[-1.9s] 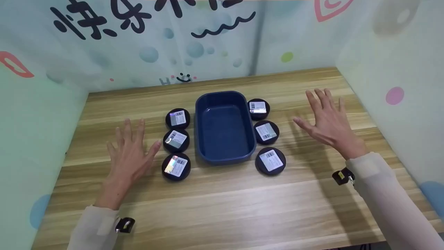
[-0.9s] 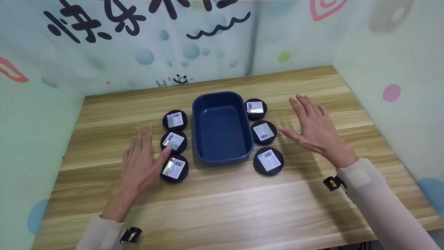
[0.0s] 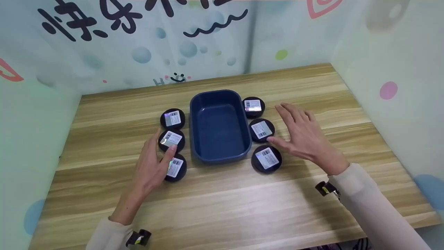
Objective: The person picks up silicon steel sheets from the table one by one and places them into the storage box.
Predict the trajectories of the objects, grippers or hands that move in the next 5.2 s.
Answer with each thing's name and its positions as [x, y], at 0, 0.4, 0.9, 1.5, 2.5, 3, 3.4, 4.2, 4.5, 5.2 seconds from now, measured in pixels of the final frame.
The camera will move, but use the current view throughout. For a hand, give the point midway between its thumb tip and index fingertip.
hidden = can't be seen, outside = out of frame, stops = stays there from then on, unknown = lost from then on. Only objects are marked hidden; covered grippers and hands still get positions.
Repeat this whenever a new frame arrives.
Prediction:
left hand: [165, 132] [174, 134] [182, 137] [186, 139] [192, 139] [194, 139] stops
right hand: [272, 118] [268, 123] [264, 130] [259, 140] [255, 149] [254, 152] [254, 152] [255, 155] stops

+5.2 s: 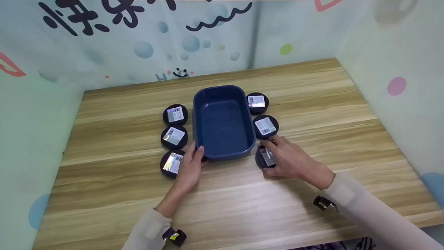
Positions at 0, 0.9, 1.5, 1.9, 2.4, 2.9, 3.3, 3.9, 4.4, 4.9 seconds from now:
black round sheet with white label: [268, 156] [272, 151] [273, 145] [270, 141] [267, 138] [259, 134] [249, 132] [234, 125] [224, 123] [222, 118]
right hand: [261, 152] [264, 146] [265, 140] [262, 137] [259, 133] [251, 130] [242, 127] [227, 121] [218, 120] [216, 115]

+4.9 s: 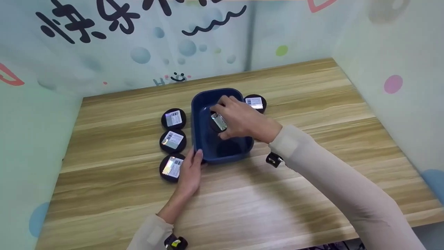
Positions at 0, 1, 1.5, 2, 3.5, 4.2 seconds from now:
black round sheet with white label: [220, 121] [215, 114] stops
right hand: [214, 118] [210, 111] stops

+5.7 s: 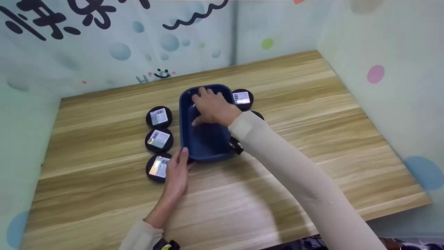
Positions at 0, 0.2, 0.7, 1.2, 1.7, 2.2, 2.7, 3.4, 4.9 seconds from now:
left hand: [185, 141] [184, 142] [182, 145] [178, 145] [176, 146] [174, 148] [176, 152] [172, 159] [154, 166]
right hand: [192, 106] [192, 108] [193, 114] [194, 117] [196, 119] [200, 124] [205, 128] [215, 127] [233, 130]

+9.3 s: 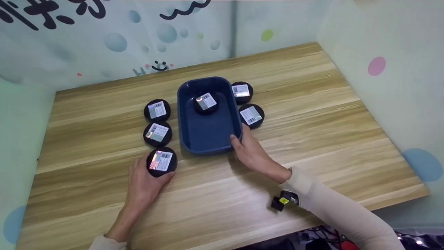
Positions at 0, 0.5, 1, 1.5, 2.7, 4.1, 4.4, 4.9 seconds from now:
black round sheet with white label: [162, 161] [159, 159] [161, 153] [170, 147] [197, 133] [210, 125] stops
left hand: [160, 158] [158, 155] [159, 149] [170, 143] [194, 128] [206, 120] stops

